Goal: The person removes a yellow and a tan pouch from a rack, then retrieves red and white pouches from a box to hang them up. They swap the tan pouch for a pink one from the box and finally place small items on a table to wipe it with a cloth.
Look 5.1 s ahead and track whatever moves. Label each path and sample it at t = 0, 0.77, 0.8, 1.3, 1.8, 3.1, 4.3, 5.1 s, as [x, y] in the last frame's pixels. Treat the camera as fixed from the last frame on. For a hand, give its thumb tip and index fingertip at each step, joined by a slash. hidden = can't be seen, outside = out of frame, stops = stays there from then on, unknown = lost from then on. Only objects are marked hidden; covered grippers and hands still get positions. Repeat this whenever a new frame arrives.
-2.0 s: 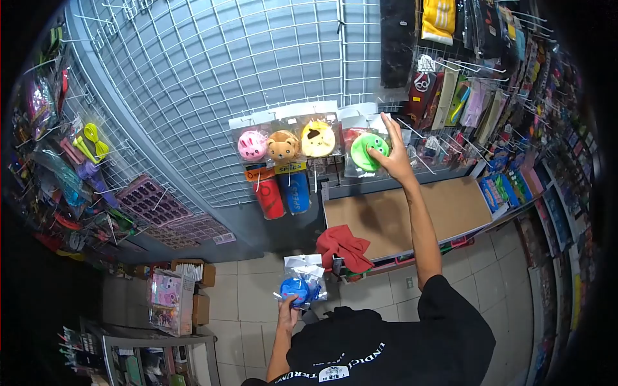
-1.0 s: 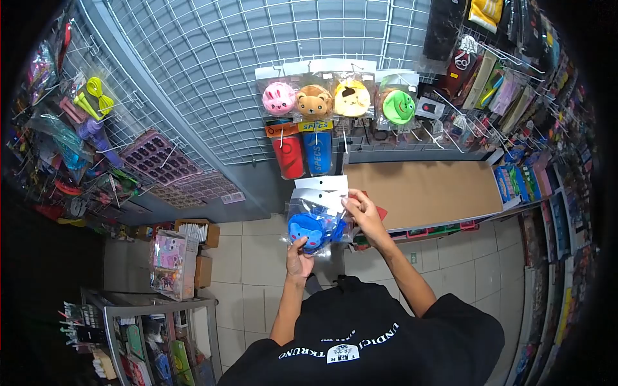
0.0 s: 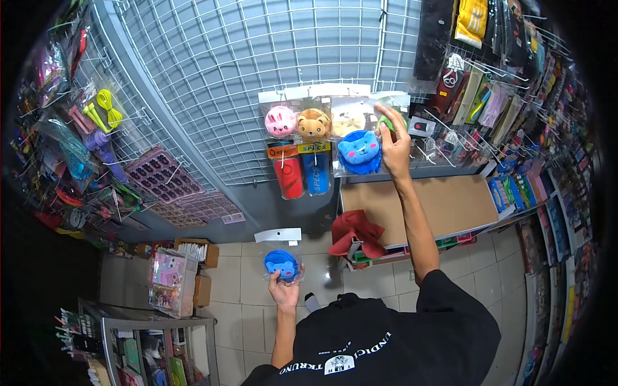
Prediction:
blue animal pouch in clear bag: [359, 152] [348, 126] stops
blue animal pouch in clear bag: [281, 264] [270, 275] [270, 275] [277, 256] [310, 242] [311, 123] stops
left hand: [277, 271]/[278, 260] [267, 283]/[267, 271] [267, 283]/[266, 271] [270, 264]/[273, 254] [296, 258]/[310, 250] [284, 326]/[285, 327] [344, 385]/[346, 385] outside
right hand: [383, 124]/[378, 107] [367, 109]/[363, 91] [367, 109]/[363, 92] [295, 250]/[306, 212] [320, 232]/[314, 219] [323, 111]/[324, 90] [357, 301]/[352, 297] outside

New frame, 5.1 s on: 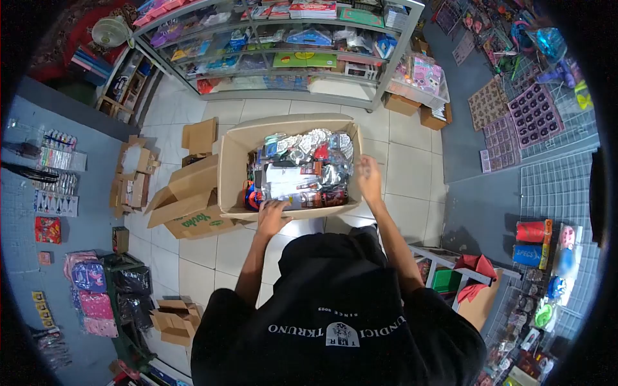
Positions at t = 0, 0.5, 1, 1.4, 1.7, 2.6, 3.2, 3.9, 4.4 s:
left hand: [291, 217]/[287, 201] [291, 214]/[286, 210] [291, 215]/[286, 210] [292, 215]/[288, 209] [270, 210]/[264, 187] [228, 189]/[223, 192] stops
right hand: [360, 168]/[365, 159] [355, 179]/[365, 161] [359, 181]/[364, 164] [359, 180]/[364, 165] [357, 179]/[364, 164] [356, 165]/[362, 157] [356, 166]/[363, 157] [314, 161]/[317, 157] [331, 162]/[331, 166]

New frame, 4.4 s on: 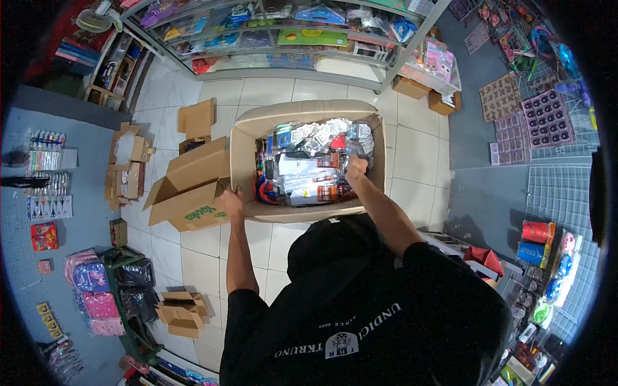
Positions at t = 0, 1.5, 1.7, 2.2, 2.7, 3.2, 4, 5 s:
bunch of small white-topped packets: [357, 154] [350, 150] [346, 162] [349, 160] [339, 159] [328, 173] [334, 186] [404, 215]
left hand: [238, 187]/[232, 185] [238, 187]/[229, 187] [240, 187]/[230, 187] [249, 179]/[229, 173] [330, 170]/[333, 163] [323, 183]/[323, 176] [332, 193]/[327, 179] [401, 217]/[400, 205]
right hand: [351, 153]/[350, 157] [347, 147]/[347, 146] [347, 161]/[348, 158] [350, 170]/[348, 167] [335, 179]/[348, 153] [338, 188]/[352, 166] [348, 187]/[347, 188] [416, 224]/[412, 221]

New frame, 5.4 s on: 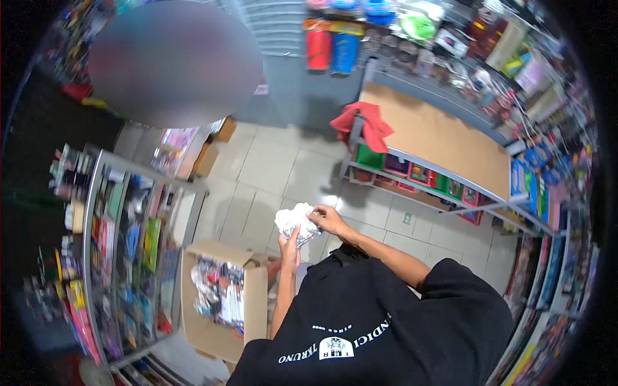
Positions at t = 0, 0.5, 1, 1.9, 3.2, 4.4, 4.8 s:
red cloth: [363, 123] [363, 123] [363, 123] [363, 123] [364, 116] [442, 134] [449, 154]
bunch of small white-topped packets: [297, 223] [356, 192] [372, 185] [375, 151] [399, 127] stops
left hand: [298, 226]/[292, 217] [366, 193]/[359, 184] [383, 185]/[378, 177] [380, 142]/[379, 138] [389, 114]/[391, 108] [426, 126]/[425, 115] [416, 146]/[421, 137]
right hand: [307, 215]/[309, 214] [373, 187]/[375, 187] [390, 184]/[389, 182] [388, 145]/[386, 145] [396, 128]/[401, 119] [461, 140]/[461, 134] [447, 147]/[458, 145]

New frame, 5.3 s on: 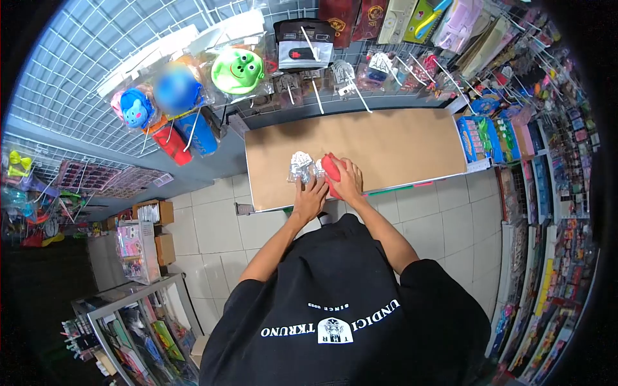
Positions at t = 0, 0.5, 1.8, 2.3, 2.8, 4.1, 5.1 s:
red cloth: [331, 172] [361, 157] [312, 164] [329, 153] [333, 160] [281, 182] [296, 170]
bunch of small white-topped packets: [301, 167] [301, 167] [298, 168] [299, 168] [294, 167] [294, 167] [284, 174]
small clear packet with white top: [321, 170] [340, 169] [367, 160] stops
small clear packet with white top: hidden hidden hidden [316, 163] [329, 150] [353, 166] [353, 166]
left hand: [325, 197]/[327, 183] [333, 197]/[342, 178] [327, 195]/[317, 179] [301, 176]/[286, 168] [285, 188]/[284, 187] [296, 203]/[289, 194] [305, 192]/[300, 180]
right hand: [331, 176]/[334, 158] [356, 158]/[367, 146] [313, 171]/[314, 154] [327, 156]/[332, 141] [335, 168]/[337, 150] [291, 187]/[280, 172] [301, 176]/[299, 159]

